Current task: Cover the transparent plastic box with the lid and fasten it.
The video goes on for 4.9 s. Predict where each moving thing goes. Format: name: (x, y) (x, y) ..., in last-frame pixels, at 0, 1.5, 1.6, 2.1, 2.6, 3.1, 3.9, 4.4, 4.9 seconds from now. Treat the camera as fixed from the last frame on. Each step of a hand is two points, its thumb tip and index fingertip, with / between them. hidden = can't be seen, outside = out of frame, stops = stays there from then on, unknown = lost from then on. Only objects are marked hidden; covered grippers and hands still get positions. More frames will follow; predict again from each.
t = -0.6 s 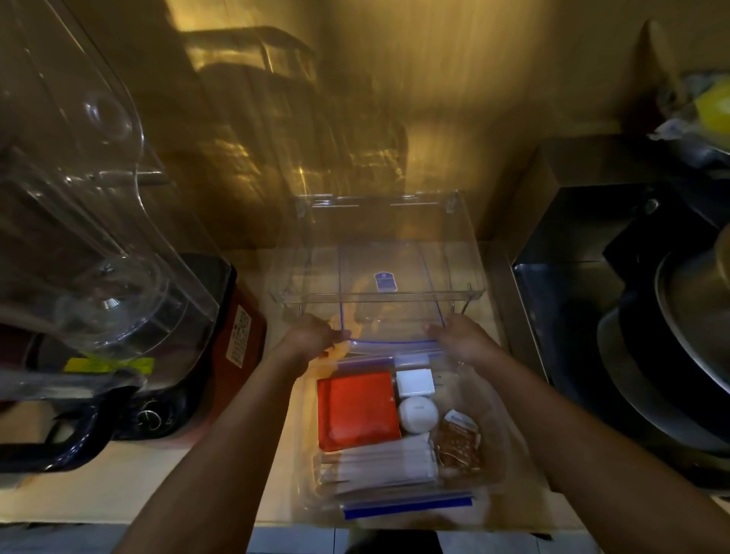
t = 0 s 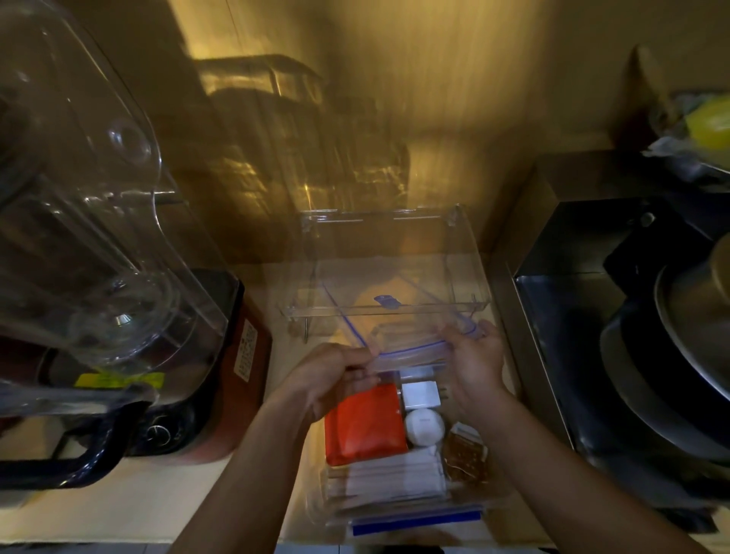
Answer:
clear plastic lid with blue rim and label: (396, 313) (410, 441) (406, 438) (382, 390) (383, 394) (391, 402) (391, 403) (395, 416) (396, 415)
transparent plastic box with blue latches, holding small items: (404, 443) (404, 443) (404, 443) (381, 406) (382, 411) (387, 421) (382, 430) stops
left hand: (381, 352)/(382, 357) (331, 412)/(332, 400) (326, 406)/(329, 398) (316, 354)/(307, 337) (312, 357)/(310, 345) (320, 374)/(312, 342) (388, 412)/(380, 361) (393, 427)/(385, 373) (391, 426)/(385, 373)
right hand: (437, 326)/(467, 312) (477, 412)/(484, 367) (471, 410)/(477, 369) (446, 373)/(462, 343) (446, 376)/(463, 341) (453, 376)/(465, 341) (422, 386)/(447, 340) (415, 361)/(444, 352) (409, 364)/(423, 329)

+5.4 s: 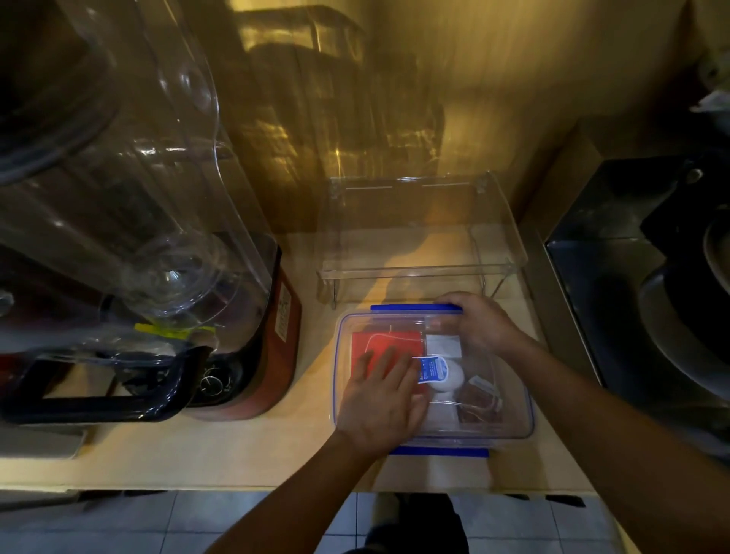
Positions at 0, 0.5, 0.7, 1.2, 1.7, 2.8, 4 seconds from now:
clear plastic lid with blue rim and label: (431, 372) (431, 373) (431, 372) (430, 372) (429, 372) (428, 367) (431, 157)
transparent plastic box with blue latches, holding small items: (431, 383) (430, 387) (429, 389) (425, 386) (425, 383) (434, 386) (447, 160)
left hand: (429, 399)/(416, 371) (400, 476)/(431, 411) (409, 465)/(440, 411) (428, 452)/(468, 402) (446, 442)/(472, 406) (343, 352)/(343, 343) (358, 173)/(327, 144)
right hand: (428, 322)/(430, 302) (427, 323)/(432, 304) (427, 324)/(430, 306) (412, 318)/(417, 300) (414, 310)/(416, 299) (509, 345)/(507, 347) (501, 142)/(507, 139)

